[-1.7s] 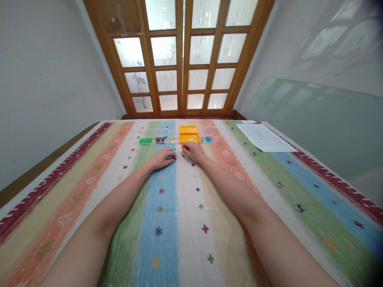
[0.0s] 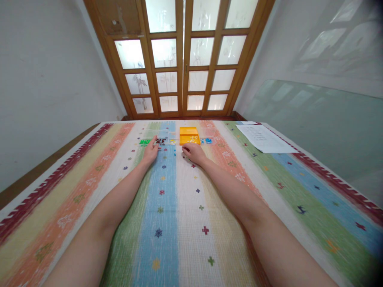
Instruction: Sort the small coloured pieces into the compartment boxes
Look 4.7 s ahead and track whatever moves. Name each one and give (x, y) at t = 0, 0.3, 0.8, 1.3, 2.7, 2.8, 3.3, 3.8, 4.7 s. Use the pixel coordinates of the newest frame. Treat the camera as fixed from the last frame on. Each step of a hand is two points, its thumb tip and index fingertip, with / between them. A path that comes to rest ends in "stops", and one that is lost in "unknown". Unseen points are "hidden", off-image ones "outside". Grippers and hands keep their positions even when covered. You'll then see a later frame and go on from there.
left hand: (159, 144)/(157, 136) (160, 147)/(163, 142) (173, 158)/(178, 156) (173, 158)/(178, 153) (169, 155)/(174, 154) (167, 155)/(173, 154) (169, 155)/(170, 155) (168, 155)/(169, 155) (170, 154)/(172, 154)

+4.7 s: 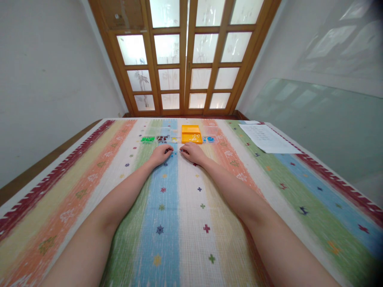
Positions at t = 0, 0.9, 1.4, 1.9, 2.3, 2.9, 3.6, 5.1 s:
small blue bead: hidden (182, 151) (204, 135) (211, 134) hidden hidden hidden hidden
small white bead: hidden hidden hidden hidden hidden (192, 152) (199, 135) hidden
left hand: (171, 152)/(174, 152) (176, 158)/(180, 157) (176, 156)/(180, 156) (176, 157)/(180, 157) (174, 158)/(181, 158) (176, 158)/(179, 159) (188, 162)/(193, 160) (177, 151)/(178, 151)
right hand: (182, 152)/(180, 151) (184, 151)/(183, 152) (205, 137)/(202, 136) (213, 136)/(210, 133) (199, 145)/(196, 146) (195, 157)/(192, 156) (199, 137)/(197, 135) (193, 145)/(188, 145)

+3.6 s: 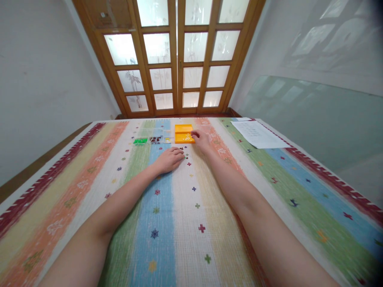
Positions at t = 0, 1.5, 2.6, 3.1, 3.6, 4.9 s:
small green bead: hidden (170, 148) (137, 139) hidden hidden hidden
left hand: (182, 162)/(187, 160) (170, 151)/(171, 152) (138, 139)/(137, 137) (147, 143)/(149, 141) (170, 155)/(174, 152) (178, 139)/(179, 139)
right hand: (192, 136)/(190, 134) (186, 144)/(182, 145) (186, 145)/(182, 146) (184, 147)/(183, 148) (182, 148)/(182, 150) (186, 143)/(184, 143)

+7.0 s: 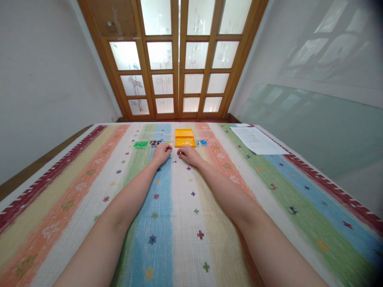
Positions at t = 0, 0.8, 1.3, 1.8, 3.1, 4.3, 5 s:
small white bead: (178, 153) (189, 141) hidden hidden hidden hidden hidden
right hand: (180, 154)/(178, 155) (191, 143)/(188, 143) (186, 145)/(182, 145) (172, 160)/(171, 160) (179, 159)/(177, 160) (185, 151)/(183, 151) (184, 151)/(183, 153)

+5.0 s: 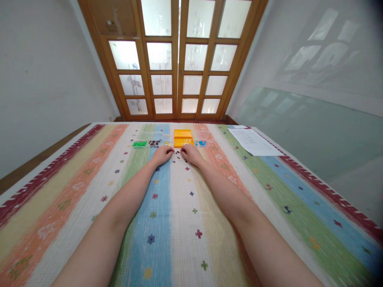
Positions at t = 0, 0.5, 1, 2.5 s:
small white bead: (181, 151) (189, 143) hidden hidden
right hand: (183, 152)/(182, 153) (191, 147)/(188, 145) (186, 150)/(184, 151) (192, 143)/(189, 142)

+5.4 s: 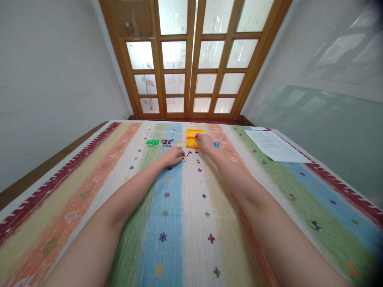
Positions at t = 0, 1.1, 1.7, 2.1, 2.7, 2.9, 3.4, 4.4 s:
small white bead: hidden hidden (191, 156) (199, 140) hidden hidden hidden hidden
small dark brown bead: hidden hidden hidden (183, 161) (183, 161) (183, 160) (171, 143) hidden
left hand: (182, 157)/(185, 157) (175, 158)/(177, 157) (176, 158)/(178, 158) (179, 159)/(180, 159) (182, 161)/(183, 159) (182, 160)/(184, 159) (170, 145)/(172, 145) (178, 151)/(179, 152)
right hand: (192, 138)/(191, 138) (190, 147)/(188, 148) (192, 159)/(192, 161) (200, 140)/(198, 141) (200, 148)/(198, 149) (198, 154)/(196, 155) (197, 155)/(196, 157) (187, 160)/(186, 161)

